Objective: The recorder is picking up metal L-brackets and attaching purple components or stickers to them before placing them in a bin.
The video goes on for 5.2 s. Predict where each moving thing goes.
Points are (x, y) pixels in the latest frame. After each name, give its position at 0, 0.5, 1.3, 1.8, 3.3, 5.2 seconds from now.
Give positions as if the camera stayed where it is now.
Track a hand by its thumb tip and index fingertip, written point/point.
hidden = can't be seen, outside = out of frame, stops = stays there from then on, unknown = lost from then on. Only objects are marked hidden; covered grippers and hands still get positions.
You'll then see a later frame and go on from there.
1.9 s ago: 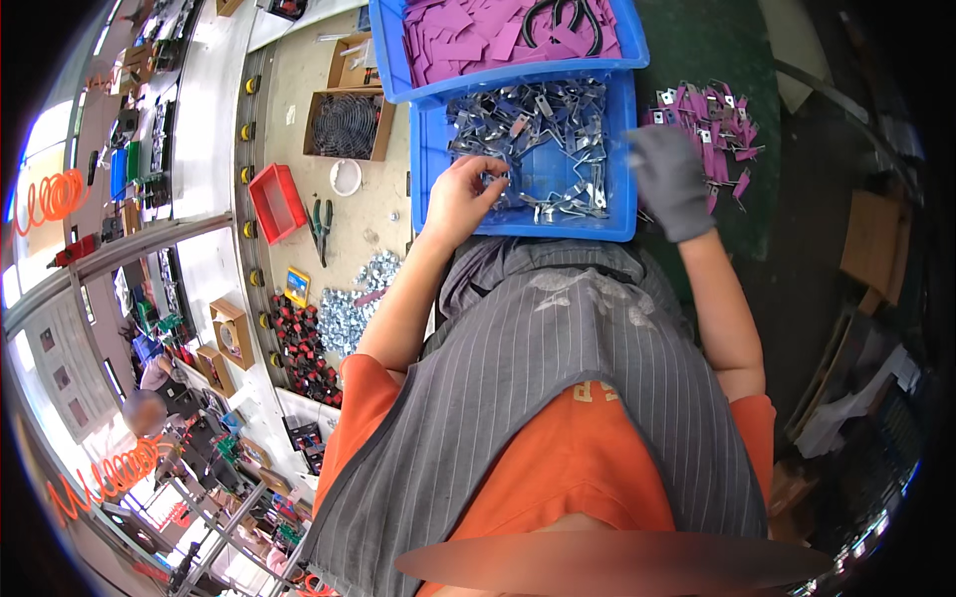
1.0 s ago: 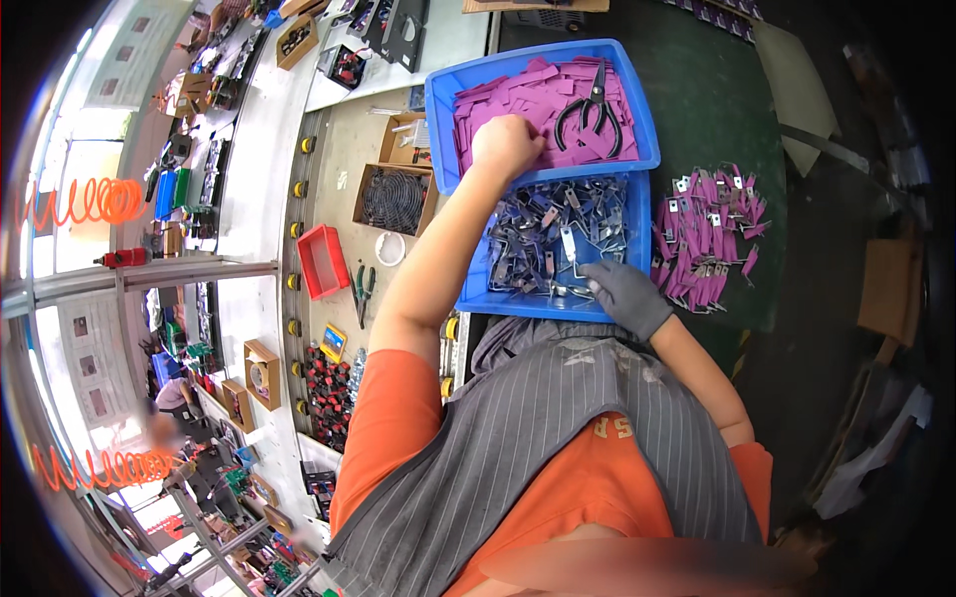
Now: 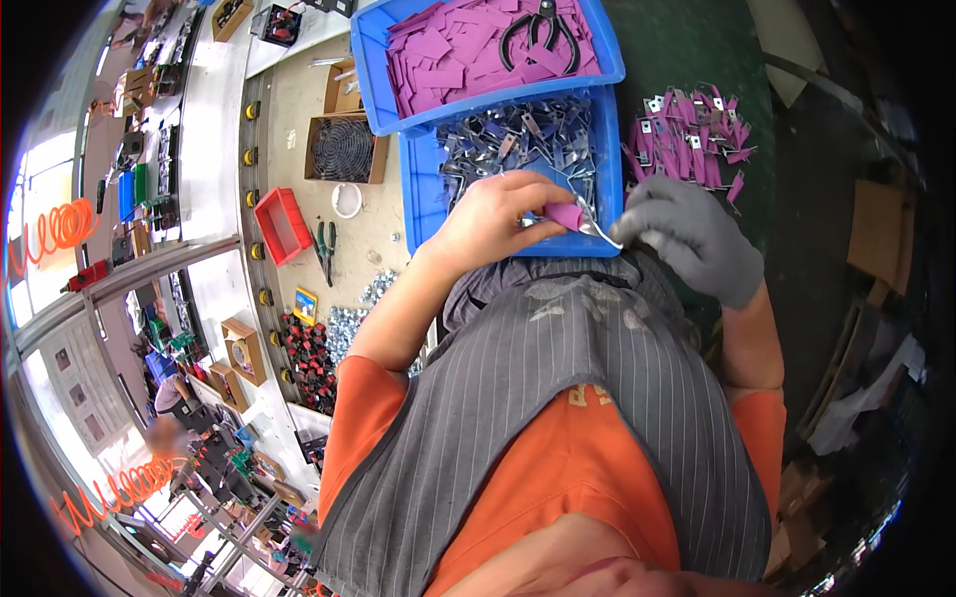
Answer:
metal L-bracket: (589, 219) (673, 163) hidden hidden hidden hidden
purple sleeve: (563, 215) (672, 157) hidden hidden hidden hidden
metal L-bracket: hidden hidden hidden (532, 222) (588, 193) hidden
left hand: (561, 225)/(569, 203) (538, 205)/(541, 180) (498, 209)/(499, 195) (490, 85)/(489, 75) (548, 191)/(540, 176) (537, 176)/(541, 170)
right hand: (657, 239)/(629, 233) (684, 186)/(686, 175) (536, 185)/(538, 186) (561, 237)/(559, 225) (673, 226)/(647, 193) (571, 199)/(574, 197)

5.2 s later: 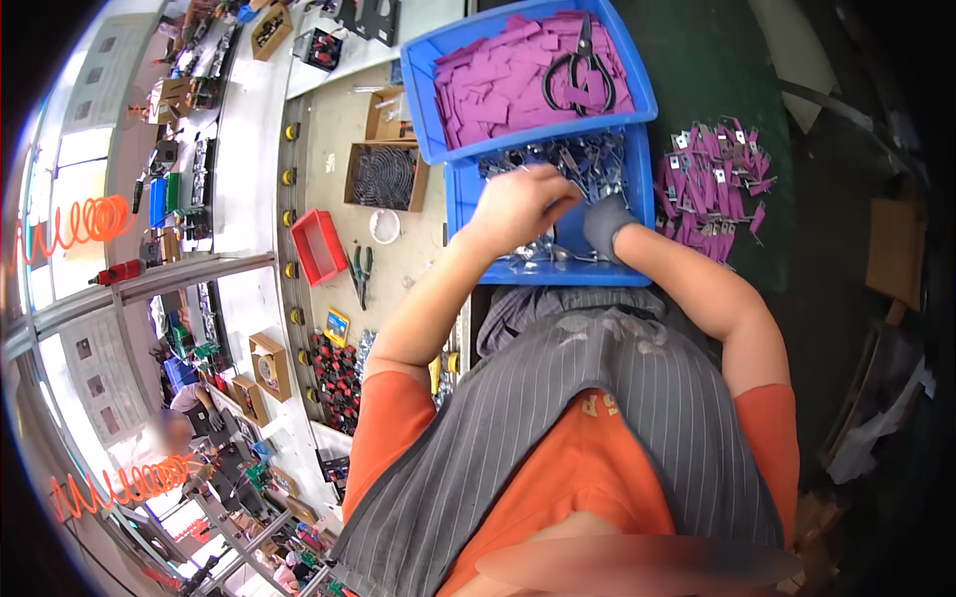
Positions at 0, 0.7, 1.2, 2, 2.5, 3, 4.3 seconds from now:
metal L-bracket: hidden (562, 249) (567, 245) (619, 242) (608, 259) (674, 182) hidden
purple sleeve: hidden hidden hidden (574, 218) (591, 255) (674, 178) hidden
left hand: (574, 210)/(577, 204) (533, 115)/(527, 103) (528, 95)/(517, 86) (585, 232)/(579, 215) (599, 265)/(600, 251) (586, 242)/(585, 216) (574, 165)/(573, 161)
right hand: (601, 232)/(604, 230) (609, 259)/(608, 258) (605, 253)/(588, 242) (683, 265)/(667, 248) (644, 246)/(628, 229) (703, 207)/(699, 195) (627, 249)/(610, 218)

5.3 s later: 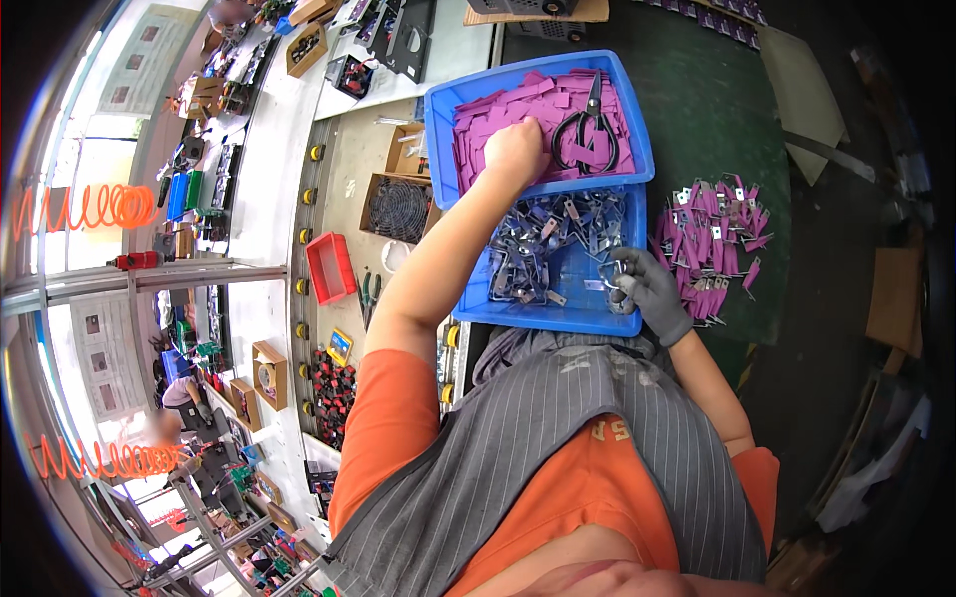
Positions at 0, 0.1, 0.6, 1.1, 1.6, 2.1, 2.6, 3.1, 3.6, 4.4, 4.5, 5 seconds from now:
metal L-bracket: (609, 267) (609, 268) (617, 277) (614, 287) (610, 311) (617, 266) hidden hidden hidden hidden hidden hidden
purple sleeve: hidden hidden (502, 147) (575, 260) (592, 297) (618, 269) hidden hidden hidden hidden hidden hidden
metal L-bracket: hidden hidden hidden hidden hidden hidden hidden (611, 255) (608, 268) (609, 262) (608, 263) (633, 247)
left hand: (550, 155)/(537, 137) (546, 154)/(535, 136) (505, 149)/(521, 143) (576, 266)/(566, 262) (593, 300)/(599, 282) (604, 312)/(607, 285) (601, 273)/(591, 265) (605, 265)/(595, 257) (544, 153)/(554, 131) (542, 156)/(553, 134) (529, 151)/(543, 132) (581, 258)/(569, 256)
right hand: (625, 281)/(617, 255) (625, 281)/(617, 255) (634, 276)/(626, 264) (683, 321)/(668, 294) (656, 309)/(638, 293) (650, 297)/(648, 282) (692, 270)/(693, 252) (628, 272)/(631, 253) (627, 288)/(615, 275) (627, 280)/(615, 268) (626, 282)/(614, 267) (676, 290)/(659, 276)

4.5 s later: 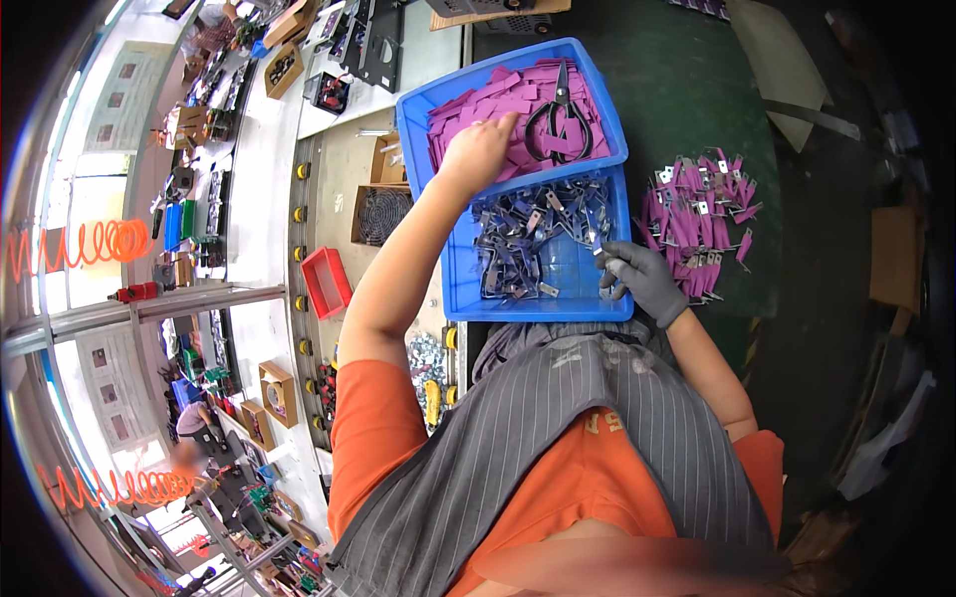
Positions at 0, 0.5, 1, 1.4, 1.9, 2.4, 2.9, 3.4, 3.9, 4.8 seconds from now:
metal L-bracket: (596, 246) (615, 226) (607, 287) (613, 291) hidden hidden hidden hidden hidden hidden
purple sleeve: hidden (558, 234) (583, 267) (599, 289) hidden hidden hidden hidden hidden hidden
metal L-bracket: hidden hidden hidden hidden hidden hidden hidden (581, 270) (568, 265) (587, 238)
left hand: (506, 143)/(518, 123) (565, 243)/(553, 242) (585, 271)/(581, 256) (599, 298)/(604, 282) (592, 287)/(591, 257) (539, 265)/(536, 245) (510, 275)/(507, 272) (517, 272)/(518, 268) (469, 136)/(468, 129) (483, 143)/(478, 140)
right hand: (616, 264)/(602, 251) (664, 265)/(645, 253) (667, 317)/(639, 312) (650, 285)/(637, 269) (706, 277)/(707, 266) (740, 299)/(744, 281) (610, 253)/(608, 246) (598, 249)/(597, 246) (596, 251)/(582, 238) (597, 262)/(587, 252)

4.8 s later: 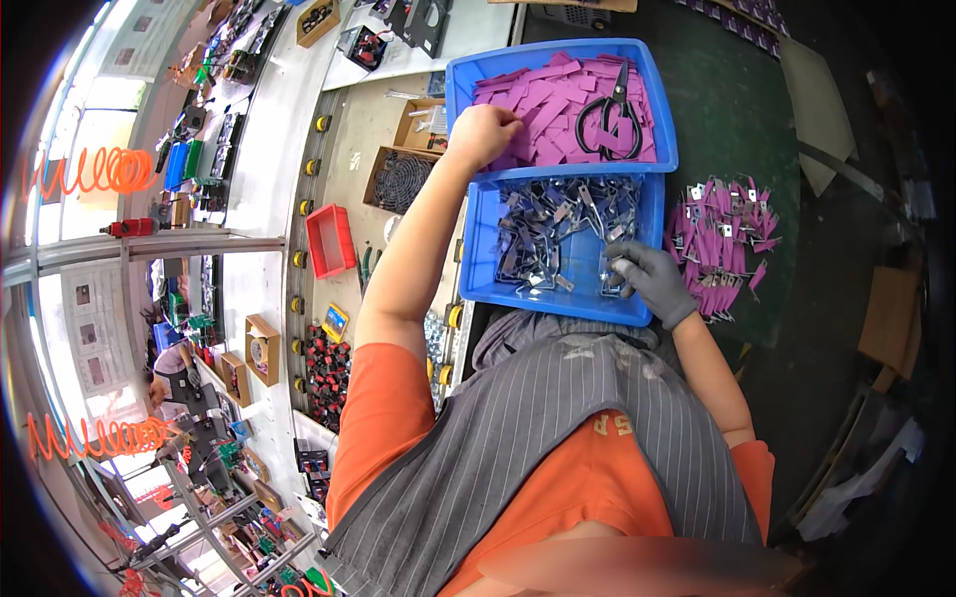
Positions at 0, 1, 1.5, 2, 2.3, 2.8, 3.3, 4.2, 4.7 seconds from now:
metal L-bracket: (614, 240) (633, 264) (627, 278) (714, 245) hidden hidden hidden hidden hidden
purple sleeve: hidden (599, 232) (616, 267) (713, 240) hidden hidden hidden hidden hidden
metal L-bracket: hidden hidden hidden hidden hidden (596, 264) (618, 268) (635, 258) (626, 292)
purple sleeve: hidden hidden hidden hidden hidden hidden hidden (593, 222) (606, 266)
left hand: (524, 126)/(518, 122) (601, 249)/(612, 222) (615, 275)/(624, 262) (568, 255)/(575, 239) (600, 269)/(606, 265) (579, 270)/(577, 264) (582, 225)/(585, 211) (588, 229)/(589, 222) (604, 273)/(598, 261)
right hand: (621, 266)/(611, 254) (690, 287)/(675, 270) (661, 270)/(646, 254) (728, 265)/(727, 251) (732, 264)/(744, 243) (656, 273)/(659, 249) (635, 280)/(637, 275) (672, 284)/(658, 267) (676, 331)/(667, 324)

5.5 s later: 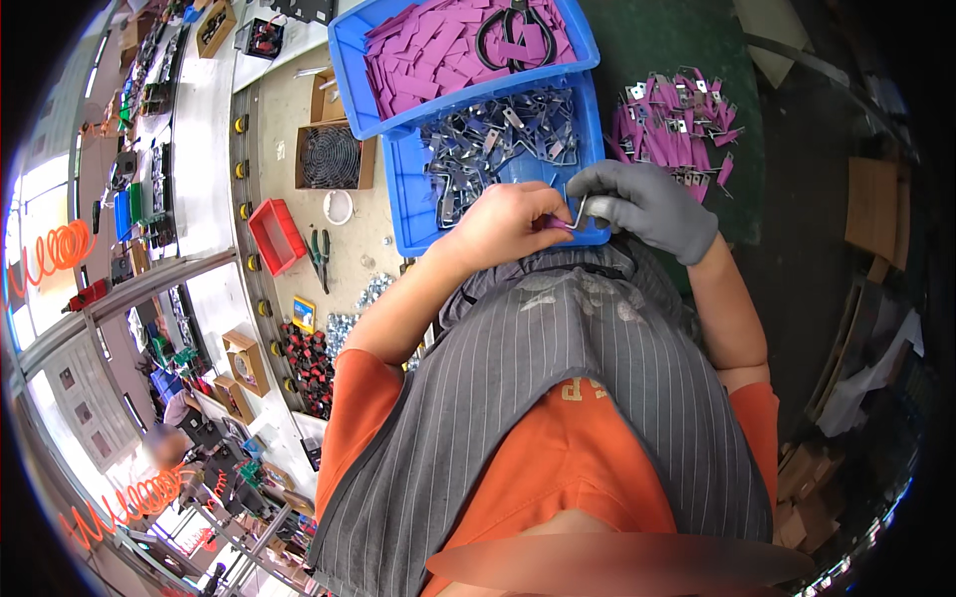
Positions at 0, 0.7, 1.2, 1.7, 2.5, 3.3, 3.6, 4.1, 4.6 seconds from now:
metal L-bracket: hidden hidden (556, 204) (541, 200) (566, 189) (582, 206) (570, 178) stops
purple sleeve: hidden hidden hidden hidden (515, 130) (567, 202) (568, 176) (575, 184) (569, 184)
left hand: (567, 239)/(565, 223) (532, 203)/(530, 200) (546, 209)/(540, 206) (412, 41)/(404, 40) (517, 142)/(507, 138) (564, 209)/(573, 190) (556, 183)/(563, 158) (576, 182)/(592, 179) (575, 175)/(571, 182)
right hand: (599, 209)/(581, 192) (670, 165)/(673, 146) (585, 201)/(570, 172) (585, 216)/(571, 212) (615, 190)/(597, 178) (625, 186)/(606, 169) (614, 194)/(603, 176) (618, 212)/(610, 189) (617, 229)/(598, 202)

